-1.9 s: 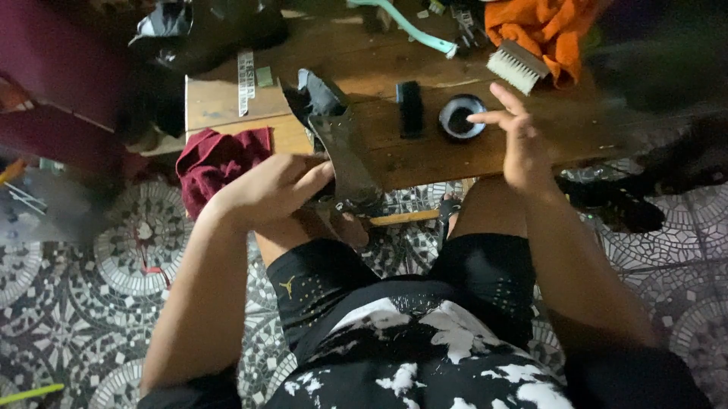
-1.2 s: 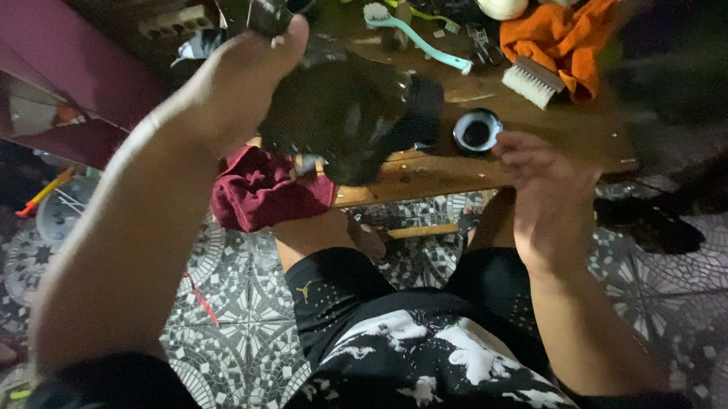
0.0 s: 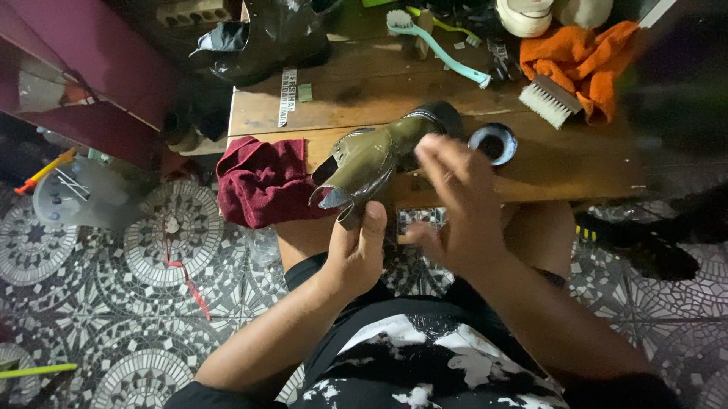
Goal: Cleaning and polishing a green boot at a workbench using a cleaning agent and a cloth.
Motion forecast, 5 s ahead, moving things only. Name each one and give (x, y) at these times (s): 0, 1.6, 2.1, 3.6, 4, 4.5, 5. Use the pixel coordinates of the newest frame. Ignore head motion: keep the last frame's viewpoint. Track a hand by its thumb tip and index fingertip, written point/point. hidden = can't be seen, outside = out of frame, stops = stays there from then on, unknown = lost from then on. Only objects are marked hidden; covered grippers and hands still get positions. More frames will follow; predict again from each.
olive green leather boot: (379, 157) (392, 154) (399, 169) (372, 195) (369, 206) (357, 190) (354, 133)
left hand: (375, 201)/(387, 169) (347, 193)/(350, 212) (363, 195)/(397, 193) (352, 198)/(372, 248) (342, 225)/(364, 257) (334, 212)/(330, 227) (325, 96)/(306, 133)
right hand: (407, 241)/(418, 148) (381, 295)/(381, 195) (427, 260)/(439, 132) (422, 312)/(408, 168) (383, 326)/(366, 190) (366, 297)/(362, 199) (435, 257)/(419, 234)

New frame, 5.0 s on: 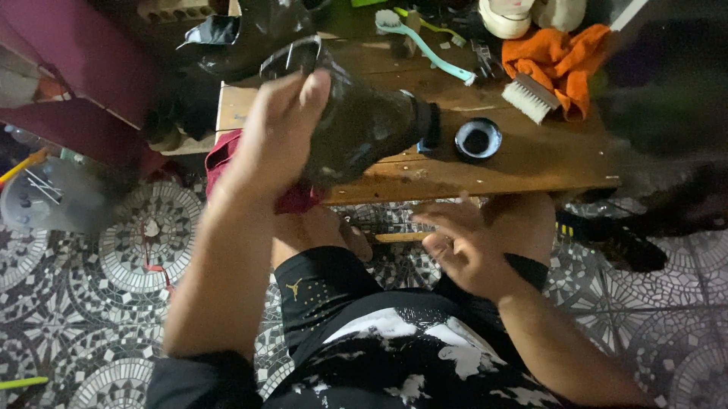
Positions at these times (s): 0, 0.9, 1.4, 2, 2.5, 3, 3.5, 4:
olive green leather boot: (350, 119) (386, 156) (370, 154) (371, 156) (349, 119) (330, 92) (369, 136) (376, 141)
left hand: (324, 80)/(305, 118) (370, 157)/(362, 162) (291, 145)/(326, 113) (318, 128)/(323, 112) (330, 48)/(324, 36) (306, 9)/(289, 36) (334, 102)/(325, 110) (385, 110)/(374, 83)
right hand: (429, 241)/(412, 221) (450, 162)/(467, 141) (526, 139)/(503, 130) (493, 262)/(518, 160) (485, 154)/(487, 61) (510, 143)/(501, 125) (472, 159)/(464, 144) (483, 161)/(468, 148)

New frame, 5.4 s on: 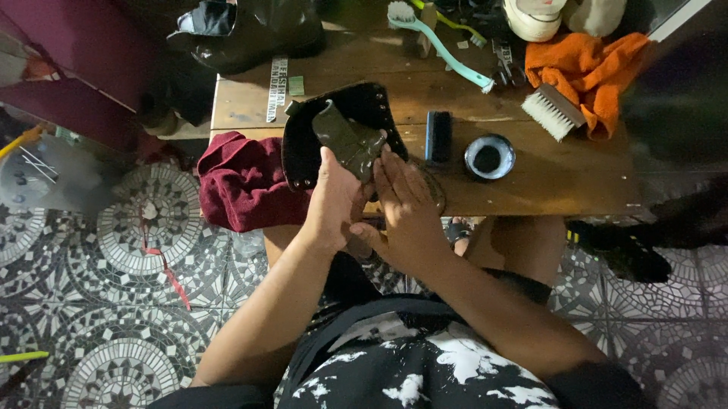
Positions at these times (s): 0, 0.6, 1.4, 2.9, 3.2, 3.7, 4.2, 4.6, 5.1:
olive green leather boot: (355, 142) (361, 138) (355, 131) (368, 142) (371, 141) (364, 136) (343, 126) stops
left hand: (345, 128)/(382, 157) (407, 176)/(397, 129) (352, 129)/(368, 148) (343, 139)/(346, 155) (375, 122)/(367, 116) (331, 128)/(344, 147) (318, 123)/(341, 111) (332, 124)/(347, 108) (319, 123)/(346, 102)
right hand: (362, 210)/(373, 159) (374, 232)/(384, 194) (351, 231)/(364, 163) (480, 187)/(477, 166) (527, 165)/(493, 159) (428, 205)/(401, 161) (332, 217)/(335, 134) (327, 195)/(331, 106) (322, 223)/(319, 125)

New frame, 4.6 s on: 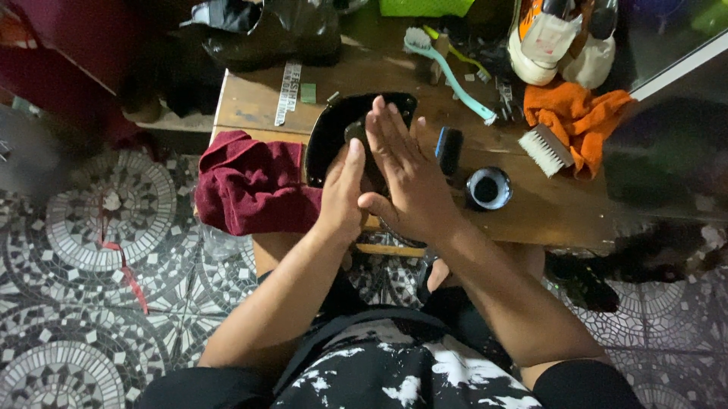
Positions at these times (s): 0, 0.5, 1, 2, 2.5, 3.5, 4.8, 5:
left hand: (363, 140)/(373, 125) (350, 136)/(375, 120) (363, 146)/(372, 118) (324, 134)/(327, 130) (378, 149)/(371, 146) (366, 156)/(371, 132) (327, 122)/(345, 117) (329, 123)/(350, 117)
right hand: (352, 208)/(363, 122) (346, 236)/(351, 139) (344, 223)/(352, 128) (358, 245)/(367, 185) (364, 242)/(374, 182) (350, 209)/(366, 113) (405, 255)/(424, 227) (459, 222)/(476, 202)

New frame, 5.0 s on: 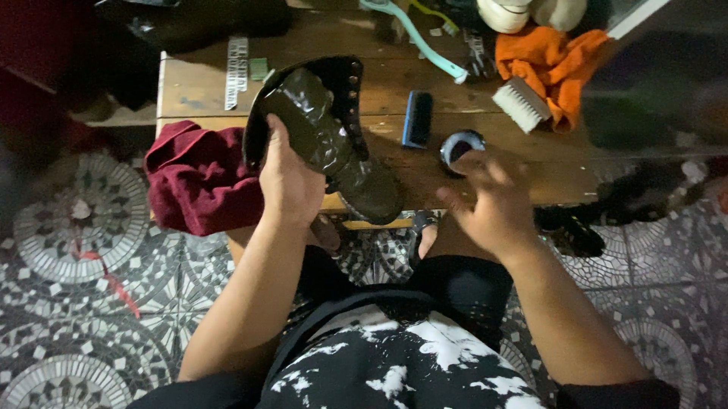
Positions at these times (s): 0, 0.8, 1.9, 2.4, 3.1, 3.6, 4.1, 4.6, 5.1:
olive green leather boot: (324, 136) (325, 140) (321, 149) (321, 147) (320, 144) (330, 141) (325, 148) (329, 149) (330, 152)
left hand: (273, 104)/(298, 94) (296, 110)/(301, 100) (285, 122)/(301, 111) (285, 121)/(302, 109) (279, 117)/(297, 106) (317, 114)/(326, 108) (320, 99)/(321, 130) (316, 106)/(328, 102) (311, 109)/(324, 100)
right hand: (433, 196)/(450, 172) (418, 204)/(424, 173) (341, 234)/(348, 169) (337, 241)/(342, 177) (349, 243)/(368, 200) (350, 258)/(360, 209) (336, 261)/(326, 199) (335, 256)/(360, 216) (365, 236)/(381, 198)

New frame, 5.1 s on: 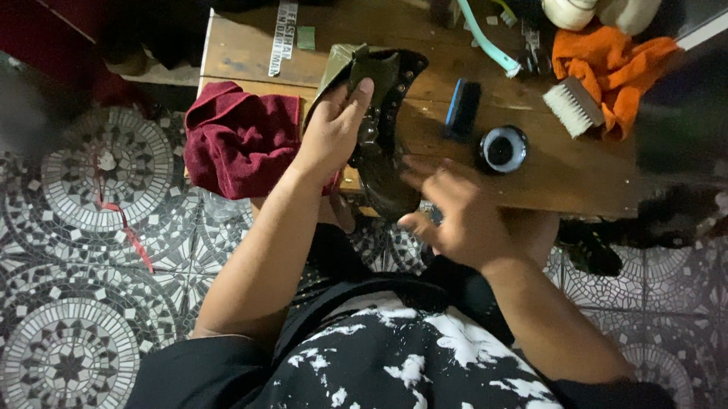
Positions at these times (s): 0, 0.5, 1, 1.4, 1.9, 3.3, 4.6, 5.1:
olive green leather boot: (375, 131) (375, 132) (375, 131) (378, 132) (379, 133) (374, 109) (374, 113) (372, 115)
left hand: (365, 83)/(376, 76) (367, 87)/(377, 74) (363, 75)/(370, 103) (362, 84)/(373, 76) (366, 86)/(374, 80) (347, 112)/(364, 78) (383, 136)/(383, 116) (353, 109)/(340, 134)
right hand: (401, 221)/(419, 185) (368, 238)/(398, 206) (372, 248)/(408, 221) (419, 238)/(409, 201) (391, 239)/(417, 211) (344, 187)/(353, 71) (356, 228)/(379, 191) (354, 218)/(378, 171)

